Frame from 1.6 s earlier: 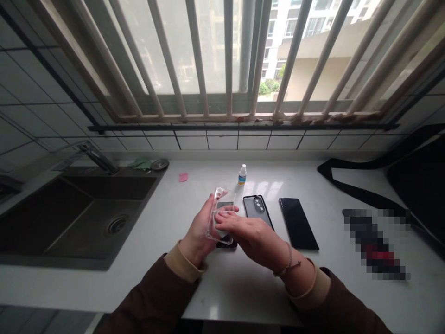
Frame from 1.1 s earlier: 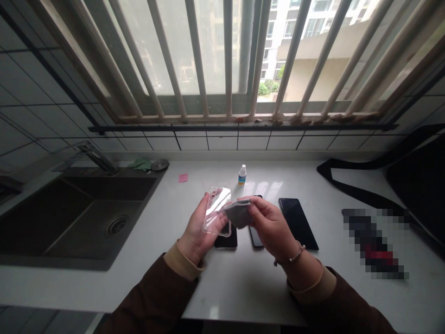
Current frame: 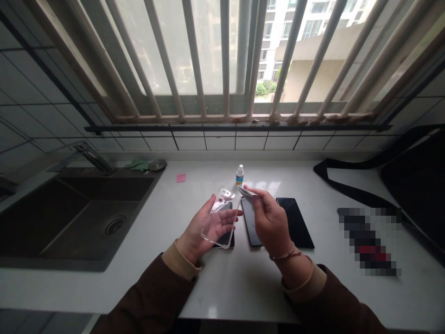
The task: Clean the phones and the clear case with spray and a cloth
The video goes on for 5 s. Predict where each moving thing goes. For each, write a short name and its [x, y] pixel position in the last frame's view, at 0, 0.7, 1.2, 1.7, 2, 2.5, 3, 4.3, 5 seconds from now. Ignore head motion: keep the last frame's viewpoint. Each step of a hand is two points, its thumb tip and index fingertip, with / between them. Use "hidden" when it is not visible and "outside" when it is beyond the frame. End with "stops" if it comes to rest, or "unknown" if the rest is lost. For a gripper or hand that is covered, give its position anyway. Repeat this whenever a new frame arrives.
clear phone case: [220, 221] [210, 208] [215, 204] [223, 218] [216, 210] [207, 199] [201, 198] [193, 219] [193, 219]
gray cleaning cloth: [246, 193] [217, 234] [253, 197] [228, 212] [208, 233] [236, 210] [238, 210] [245, 206] [245, 206]
pink smartphone: [225, 227] [225, 227] [225, 227] [225, 227] [225, 227] [225, 227] [225, 227] [225, 227] [232, 219]
left hand: [218, 195]/[234, 203] [203, 192]/[215, 193] [206, 189]/[222, 192] [221, 197]/[236, 198] [206, 191]/[220, 192] [196, 189]/[201, 186] [205, 189]/[186, 184] [230, 214]/[213, 194] [237, 228]/[223, 206]
right hand: [254, 199]/[247, 190] [228, 236]/[212, 235] [261, 192]/[254, 190] [236, 219]/[222, 214] [225, 241]/[209, 243] [241, 200]/[237, 202] [244, 200]/[239, 201] [249, 196]/[245, 195] [250, 197]/[245, 196]

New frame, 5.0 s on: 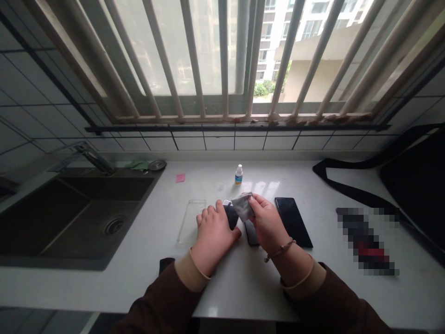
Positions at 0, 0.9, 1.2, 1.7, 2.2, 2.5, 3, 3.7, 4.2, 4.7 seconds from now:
gray cleaning cloth: [242, 206] [253, 195] [244, 194] [236, 196] [240, 195] [239, 196] [224, 211] [205, 228] [205, 227] [226, 218]
pink smartphone: [229, 218] [230, 219] [232, 224] [225, 226] [226, 223] [224, 222] [218, 214] [214, 207] [213, 204] [206, 203]
left hand: [234, 228]/[220, 205] [241, 215]/[237, 206] [243, 220]/[239, 208] [233, 221]/[240, 209] [236, 216]/[237, 212] [235, 209]/[237, 210] [220, 200]/[224, 208] [219, 195]/[222, 202] [213, 193]/[220, 197] [205, 191]/[217, 192]
right hand: [247, 196]/[242, 195] [258, 191]/[254, 189] [252, 195]/[245, 192] [247, 196]/[238, 193] [248, 201]/[238, 195] [247, 203]/[236, 198] [234, 216]/[221, 216] [222, 239]/[205, 247] [221, 244]/[202, 249] [236, 213]/[226, 213]

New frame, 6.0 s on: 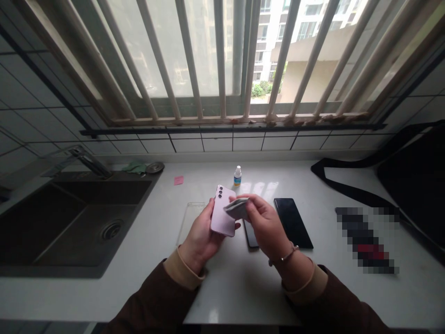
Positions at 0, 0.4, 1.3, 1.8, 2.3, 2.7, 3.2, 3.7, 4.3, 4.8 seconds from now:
gray cleaning cloth: [237, 208] [238, 197] [252, 190] [219, 226] [257, 193] [246, 193] [224, 218] [241, 207] [236, 213] [246, 204]
pink smartphone: [224, 211] [234, 227] [232, 219] [215, 207] [228, 214] [228, 220] [208, 205] [208, 199] [210, 199] [217, 208]
left hand: [215, 198]/[232, 197] [231, 206]/[244, 201] [228, 203]/[239, 200] [207, 198]/[217, 193] [223, 202]/[233, 198] [226, 206]/[236, 203] [196, 196]/[210, 190] [198, 193]/[204, 184] [213, 200]/[203, 186] [213, 196]/[222, 195]
right hand: [247, 201]/[238, 199] [246, 203]/[236, 197] [256, 195]/[248, 189] [230, 229]/[216, 231] [265, 190]/[258, 186] [253, 201]/[244, 195] [234, 221]/[221, 219] [245, 197]/[240, 197] [237, 204]/[232, 203] [250, 194]/[246, 193]

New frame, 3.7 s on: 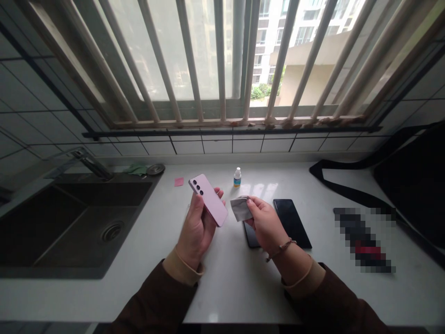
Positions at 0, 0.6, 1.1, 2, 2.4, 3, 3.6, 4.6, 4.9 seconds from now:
gray cleaning cloth: [241, 208] [236, 213] [246, 204] [241, 205] [243, 207] [242, 199] [224, 226] [239, 204] [237, 206]
pink smartphone: [209, 199] [210, 199] [217, 208] [234, 234] [220, 216] [232, 226] [214, 209] [227, 212] [224, 214]
left hand: [199, 193]/[205, 185] [214, 200]/[204, 187] [214, 197]/[223, 196] [244, 220]/[245, 216] [226, 203]/[230, 206] [240, 214]/[241, 215] [212, 195]/[222, 200] [216, 198]/[229, 196] [210, 196]/[229, 193]
right hand: [245, 198]/[240, 198] [237, 204]/[232, 204] [249, 195]/[246, 194] [253, 206]/[241, 201] [253, 199]/[245, 198] [248, 203]/[239, 195] [231, 226]/[220, 224] [244, 200]/[238, 200] [242, 200]/[237, 201]

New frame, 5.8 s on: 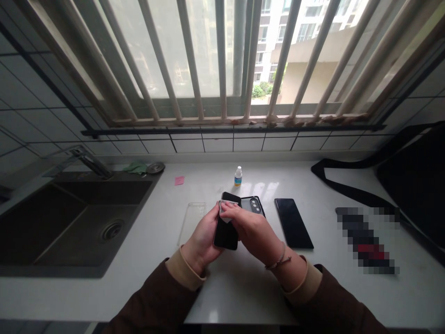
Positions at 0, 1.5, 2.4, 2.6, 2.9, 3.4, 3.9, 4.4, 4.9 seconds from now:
gray cleaning cloth: [225, 211] [218, 241] [220, 224] [219, 239] [236, 220] [236, 219] [236, 223] [235, 223] [233, 221]
pink smartphone: [227, 222] [220, 217] [217, 214] [213, 212] [214, 210] [222, 219] [225, 223] stops
left hand: [223, 201]/[237, 203] [212, 201]/[227, 205] [210, 199]/[226, 200] [204, 199]/[220, 199] [206, 196]/[221, 196] [217, 200]/[227, 202] [223, 204]/[223, 206] [228, 210]/[223, 210] [228, 211]/[220, 207]
right hand: [234, 218]/[218, 216] [228, 244]/[214, 250] [230, 231]/[217, 232] [229, 241]/[217, 244] [243, 210]/[236, 214] [239, 210]/[234, 210] [237, 215]/[234, 214] [236, 216]/[235, 217] [235, 218]/[231, 223]

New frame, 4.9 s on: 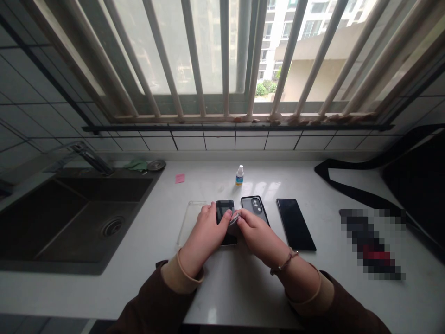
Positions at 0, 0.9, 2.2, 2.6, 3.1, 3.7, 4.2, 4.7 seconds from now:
gray cleaning cloth: [234, 221] [231, 224] [257, 202] [246, 203] [241, 210] [240, 214] [234, 211] [234, 211]
black-rimmed phone case: [256, 213] [256, 213] [257, 221] [239, 218] [232, 225] [230, 224] [225, 223] [225, 223]
left hand: [229, 211]/[221, 206] [224, 209]/[216, 202] [226, 206]/[225, 197] [235, 209]/[233, 198] [235, 211]/[232, 203] [236, 211]/[238, 209] [233, 209]/[232, 214] [233, 210]/[233, 213]
right hand: [236, 218]/[232, 223] [234, 223]/[229, 230] [265, 203]/[263, 209] [253, 197]/[245, 198] [245, 202]/[238, 204] [244, 203]/[236, 204] [248, 200]/[247, 199] [241, 207]/[240, 207]

